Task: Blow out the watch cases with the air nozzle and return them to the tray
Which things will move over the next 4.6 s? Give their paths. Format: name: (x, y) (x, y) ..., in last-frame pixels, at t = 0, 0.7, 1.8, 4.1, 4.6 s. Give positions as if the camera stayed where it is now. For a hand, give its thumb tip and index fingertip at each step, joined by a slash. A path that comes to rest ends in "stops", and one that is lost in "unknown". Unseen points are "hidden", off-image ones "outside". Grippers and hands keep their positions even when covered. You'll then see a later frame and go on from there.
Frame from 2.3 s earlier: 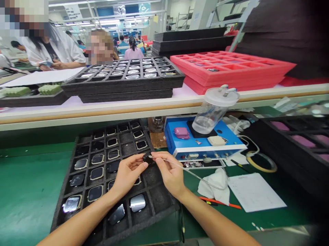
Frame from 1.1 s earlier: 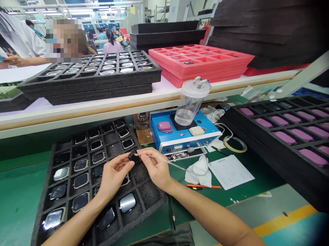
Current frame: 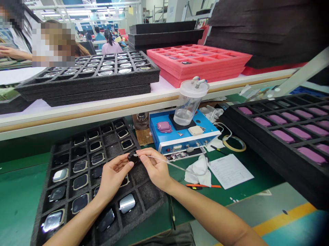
air nozzle with hose: (138, 155) (138, 155) (138, 155) hidden (142, 166)
left hand: (136, 163)/(132, 155) (136, 163)/(132, 155) (136, 163)/(132, 156) (310, 112)/(306, 109) outside

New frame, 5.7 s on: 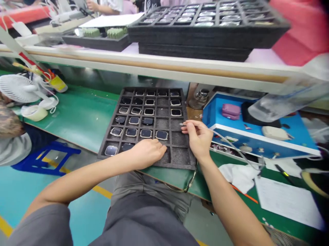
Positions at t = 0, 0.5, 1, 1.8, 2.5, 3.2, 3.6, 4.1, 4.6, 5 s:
air nozzle with hose: (183, 124) (190, 117) (188, 118) (189, 118) (191, 115) (194, 113) (193, 114) (193, 115) stops
black watch case: (170, 138) (182, 120) (183, 119) (183, 119) (184, 116) stops
left hand: (162, 153)/(164, 152) (185, 122)/(182, 118) (185, 122)/(183, 118) (186, 123)/(184, 118) (187, 120)/(183, 115) stops
right hand: (189, 122)/(186, 123) (197, 121)/(192, 119) (195, 122)/(191, 120) (196, 122)/(191, 120) (196, 118)/(192, 116) (198, 116)/(192, 115) (198, 116)/(192, 114) (197, 117)/(192, 115) stops

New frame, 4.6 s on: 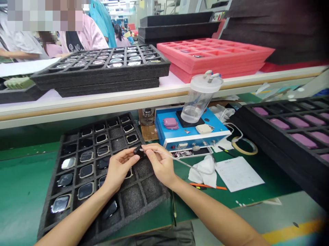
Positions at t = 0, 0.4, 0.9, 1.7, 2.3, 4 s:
black watch case: (139, 152) (139, 152) (139, 151) (139, 151) (130, 149) hidden
left hand: (143, 157)/(137, 149) (141, 156)/(137, 149) (142, 156)/(137, 149) (143, 158)/(137, 149) (134, 151)/(128, 141) (293, 203)/(281, 194)

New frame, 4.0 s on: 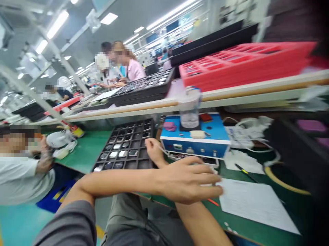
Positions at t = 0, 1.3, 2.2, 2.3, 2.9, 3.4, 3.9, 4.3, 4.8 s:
beige watch case: (147, 135) (147, 135) (146, 134) (144, 137) (140, 145) (139, 145) (140, 145) (138, 145) (137, 146)
left hand: (219, 196)/(224, 194) (128, 149)/(131, 146) (144, 138)/(146, 138) (142, 140)/(145, 140) (138, 146)/(142, 143) (138, 146)/(142, 142) stops

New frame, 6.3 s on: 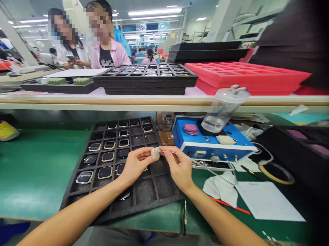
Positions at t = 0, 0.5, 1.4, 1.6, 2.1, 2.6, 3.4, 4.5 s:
air nozzle with hose: (161, 151) (163, 150) (162, 149) (162, 150) (169, 147) (173, 148) (167, 150) (167, 151)
beige watch case: (155, 153) (156, 152) (156, 152) (156, 153) (158, 153) (167, 187) stops
beige watch case: (148, 128) (148, 128) (148, 128) (148, 128) (148, 128) (148, 128) (160, 150) (161, 151)
left hand: (160, 158)/(157, 150) (160, 156)/(157, 149) (161, 157)/(157, 149) (160, 157)/(157, 149) (161, 159)/(162, 153) (160, 149)/(161, 150) (164, 155)/(160, 147) (165, 157)/(161, 149)
right hand: (165, 151)/(161, 150) (167, 149)/(161, 149) (166, 150)/(162, 149) (166, 150)/(162, 149) (175, 149)/(170, 149) (178, 146)/(173, 147) (172, 152)/(167, 150) (173, 153)/(168, 150)

